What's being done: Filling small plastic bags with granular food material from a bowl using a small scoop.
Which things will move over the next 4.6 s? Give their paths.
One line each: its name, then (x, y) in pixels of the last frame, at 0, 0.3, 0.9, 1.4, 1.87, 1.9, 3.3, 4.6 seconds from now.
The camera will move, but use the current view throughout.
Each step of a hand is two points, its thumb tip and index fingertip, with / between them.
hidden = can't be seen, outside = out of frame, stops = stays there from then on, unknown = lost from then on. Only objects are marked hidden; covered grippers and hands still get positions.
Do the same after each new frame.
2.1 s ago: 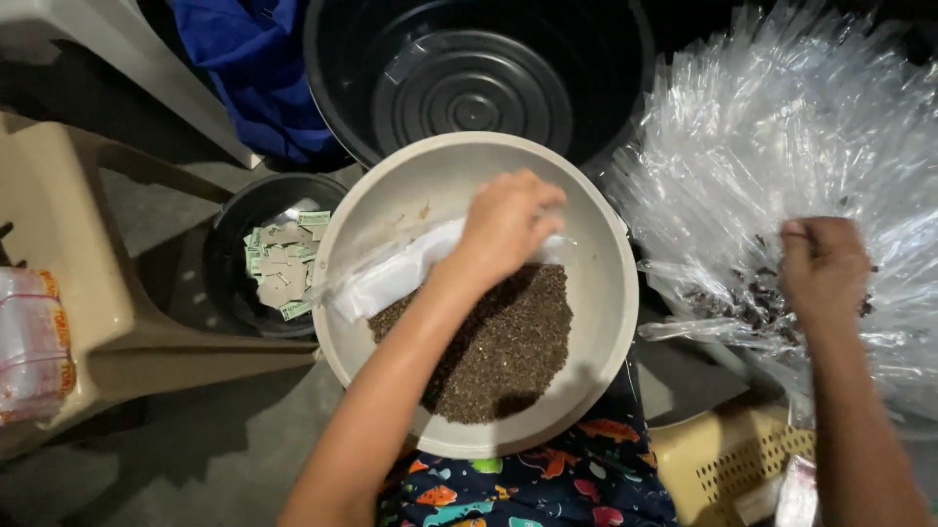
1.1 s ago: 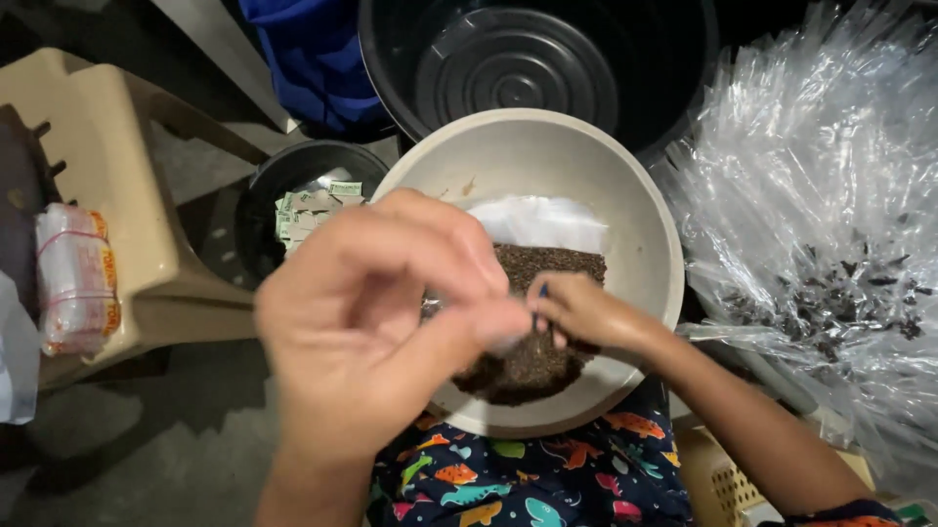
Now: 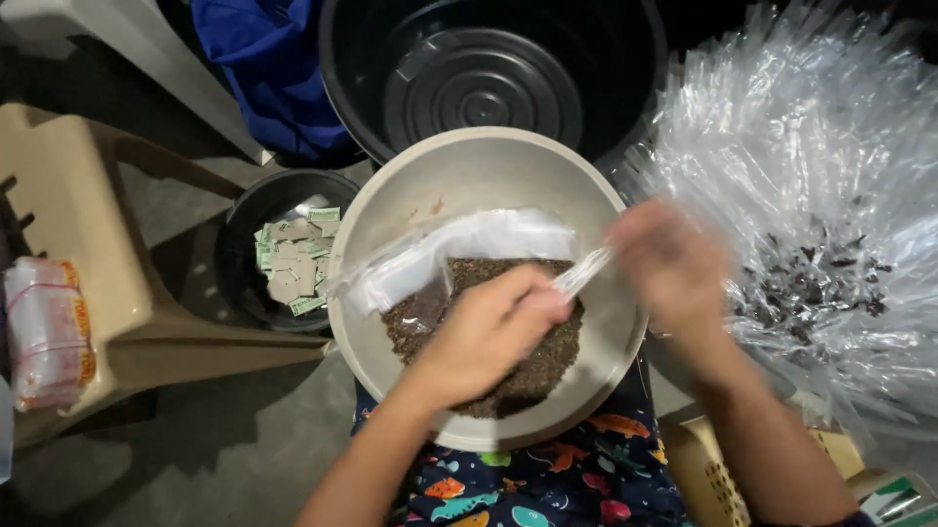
small blue plastic scoop: (550, 339) (564, 353) (568, 302) (589, 280) hidden hidden (550, 261) (591, 247)
narrow clear plastic bag: (576, 275) (513, 291) (531, 293) (550, 292) (661, 242) (683, 233) hidden hidden
narrow clear plastic bag: hidden hidden hidden hidden hidden hidden (544, 308) (539, 353)
left hand: (570, 299)/(552, 289) (482, 237)/(493, 233) (533, 287)/(531, 275) (527, 242)/(530, 244) (575, 169)/(582, 170) (576, 180)/(581, 184) (550, 262)/(520, 217) (545, 304)/(526, 293)
right hand: (614, 280)/(599, 258) (556, 332)/(541, 320) (527, 298)/(527, 283) (561, 271)/(553, 265) (726, 281)/(720, 271) (755, 266)/(751, 259) (523, 270)/(520, 266) (593, 220)/(566, 231)

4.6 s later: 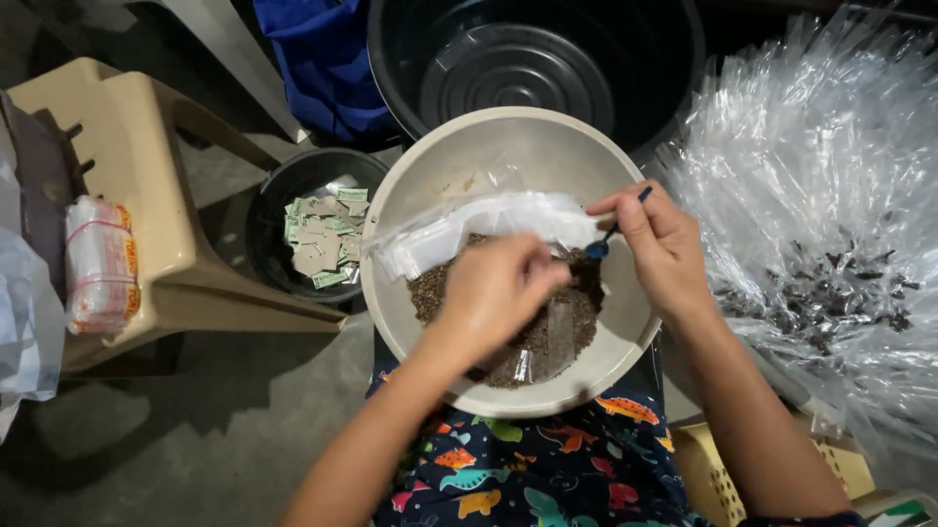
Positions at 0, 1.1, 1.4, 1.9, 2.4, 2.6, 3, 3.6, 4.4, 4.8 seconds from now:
small blue plastic scoop: (617, 224) (551, 248) (590, 231) (551, 275) (552, 338) (560, 336) (580, 330) (604, 323) hidden hidden
narrow clear plastic bag: (557, 325) (502, 313) (539, 331) (525, 284) (509, 280) (553, 266) (550, 277) (542, 260) (817, 232) hidden
left hand: (566, 278)/(548, 267) (541, 261)/(504, 248) (576, 307)/(545, 281) (574, 236)/(535, 193) (502, 230)/(510, 221) (531, 273)/(555, 259) (541, 283)/(545, 271) (465, 147)/(467, 142) (531, 236)/(524, 251) (553, 225)/(548, 232)
right hand: (622, 196)/(593, 208) (540, 251)/(535, 266) (591, 201)/(575, 224) (528, 286)/(519, 279) (538, 324)/(524, 324) (582, 242)/(561, 226) (551, 278)/(548, 273) (576, 307)/(576, 312) (828, 242)/(853, 236) (791, 214)/(749, 231)

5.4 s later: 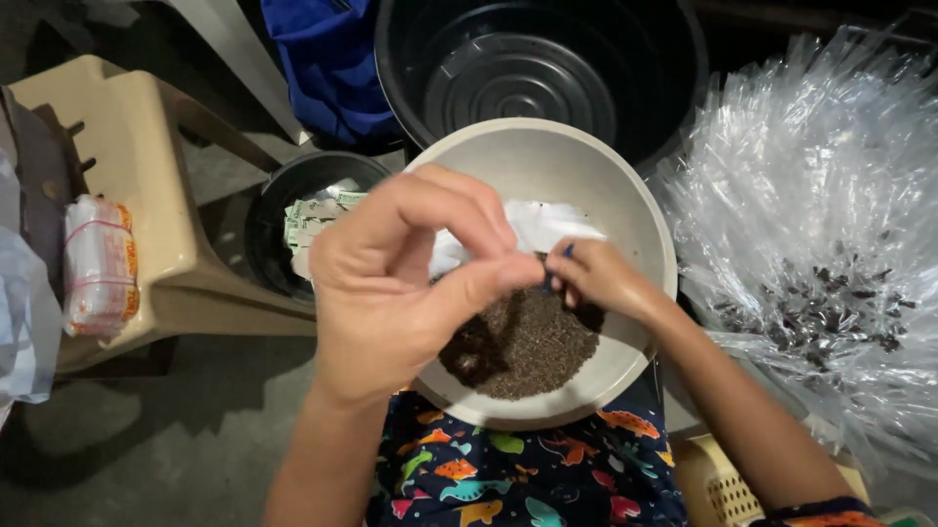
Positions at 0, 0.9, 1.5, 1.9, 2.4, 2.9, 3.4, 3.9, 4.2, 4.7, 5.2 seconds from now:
small blue plastic scoop: (564, 256) (558, 284) (599, 259) (697, 209) (654, 241) (622, 264) (645, 307) hidden hidden hidden (562, 282)
narrow clear plastic bag: (506, 305) (526, 303) (555, 243) (623, 206) (574, 269) (582, 269) (588, 265) (840, 257) hidden hidden hidden
narrow clear plastic bag: hidden hidden hidden hidden hidden hidden hidden (581, 245) (572, 234) (542, 279) (521, 338)
left hand: (547, 272)/(499, 243) (582, 231)/(561, 212) (607, 268)/(588, 219) (551, 229)/(560, 233) (552, 272)/(568, 263) (573, 282)/(572, 265) (538, 124)/(536, 131) (586, 250)/(575, 244) (564, 194)/(568, 195) (578, 241)/(581, 234) (551, 308)/(524, 296)
right hand: (546, 265)/(547, 271) (533, 294)/(521, 272) (557, 267)/(558, 258) (659, 189)/(659, 189) (598, 239)/(579, 230) (594, 258)/(585, 265) (608, 298)/(602, 296) (847, 265)/(871, 254) (801, 224)/(753, 234) (526, 276)/(517, 281) (559, 255)/(550, 280)

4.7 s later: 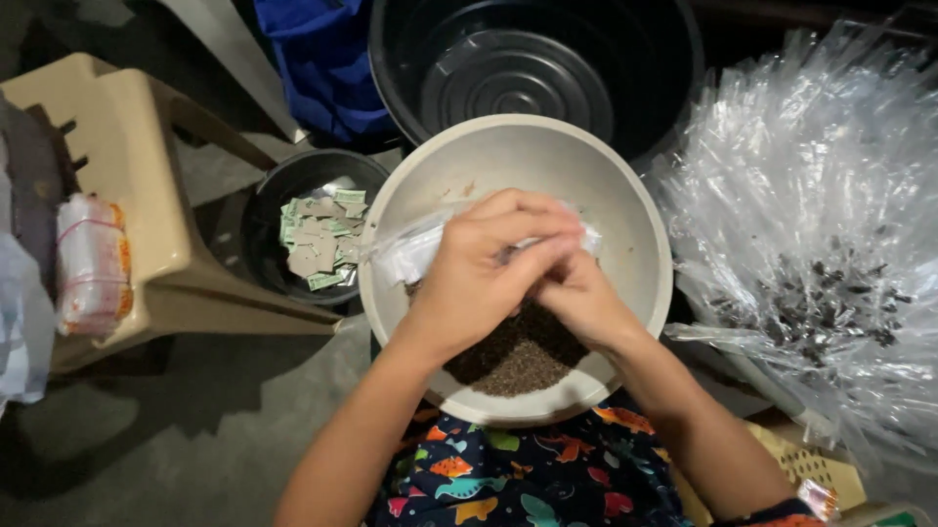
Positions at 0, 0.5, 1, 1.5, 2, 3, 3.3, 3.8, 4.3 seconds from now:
small blue plastic scoop: hidden (557, 280) (619, 259) (715, 227) (594, 247) (677, 295) (646, 284) (594, 264) hidden
narrow clear plastic bag: (535, 278) (514, 337) (520, 307) (655, 217) (569, 274) (594, 242) (835, 250) hidden hidden
narrow clear plastic bag: hidden hidden hidden hidden hidden hidden (587, 238) (557, 220) (478, 297)
left hand: (571, 240)/(574, 233) (544, 307)/(517, 295) (577, 241)/(549, 208) (533, 241)/(540, 248) (562, 268)/(572, 272) (547, 119)/(547, 123) (588, 245)/(578, 235) (573, 198)/(576, 173) (522, 262)/(449, 228)
right hand: (521, 275)/(513, 279) (554, 253)/(545, 279) (539, 291)/(539, 273) (657, 221)/(653, 243) (572, 238)/(576, 240) (643, 287)/(645, 278) (851, 269)/(867, 259) (614, 241)/(601, 211) (520, 286)/(519, 305)

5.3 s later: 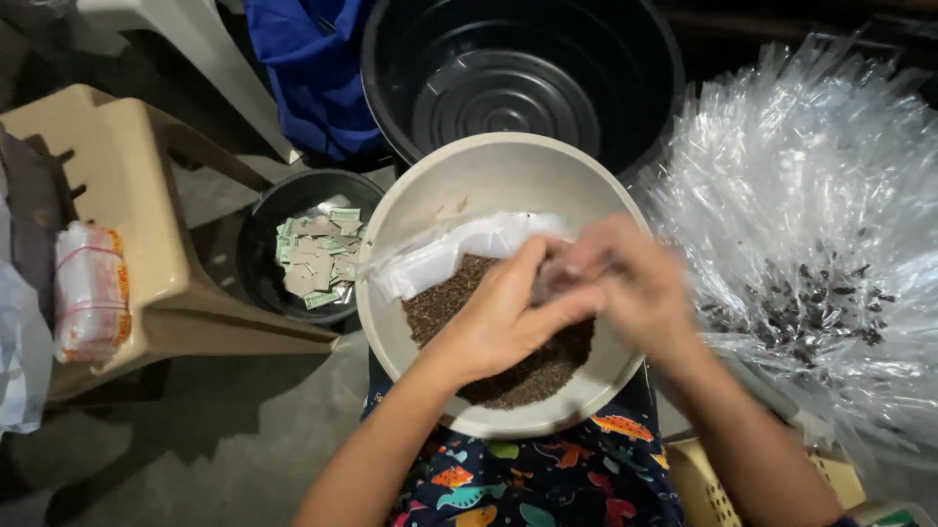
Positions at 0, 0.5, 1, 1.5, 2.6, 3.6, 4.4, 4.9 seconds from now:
small blue plastic scoop: hidden hidden (600, 266) hidden (783, 247) hidden (620, 240) hidden
narrow clear plastic bag: (554, 278) (530, 309) (554, 279) (546, 259) hidden hidden hidden hidden
narrow clear plastic bag: hidden hidden hidden hidden (569, 255) (530, 275) (501, 301) (542, 285)
left hand: (590, 301)/(568, 240) (526, 273)/(538, 252) (552, 282)/(554, 264) (512, 220)/(518, 230) (575, 224)/(567, 221) (568, 241)/(568, 227) (574, 311)/(538, 274) (577, 299)/(568, 260)
right hand: (578, 253)/(576, 260) (556, 309)/(537, 304) (557, 273)/(557, 264) (554, 278)/(549, 281) (756, 222)/(752, 217) (527, 275)/(519, 265) (602, 243)/(583, 252) (596, 269)/(589, 256)

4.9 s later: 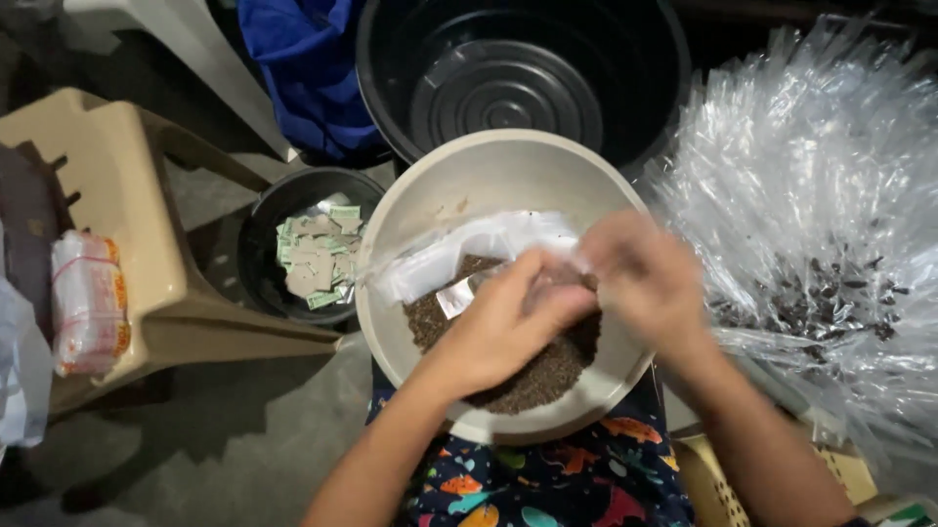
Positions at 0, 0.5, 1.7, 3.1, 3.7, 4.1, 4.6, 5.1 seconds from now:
small blue plastic scoop: hidden hidden hidden (585, 265) (588, 261) (590, 258) (592, 255) (625, 253)
narrow clear plastic bag: (542, 284) (541, 285) (624, 247) hidden hidden hidden hidden hidden
narrow clear plastic bag: hidden hidden hidden (545, 322) (580, 271) (525, 300) (578, 281) (576, 267)
left hand: (578, 300)/(569, 258) (544, 281)/(543, 258) (522, 198)/(537, 195) (578, 325)/(546, 289) (587, 292)/(575, 268) (516, 239)/(515, 235) (557, 291)/(573, 284) (556, 278)/(566, 263)
right hand: (598, 268)/(590, 253) (568, 310)/(547, 309) (683, 285)/(683, 284) (596, 236)/(581, 250) (599, 258)/(599, 254) (545, 340)/(527, 341) (588, 244)/(577, 258) (589, 238)/(602, 244)

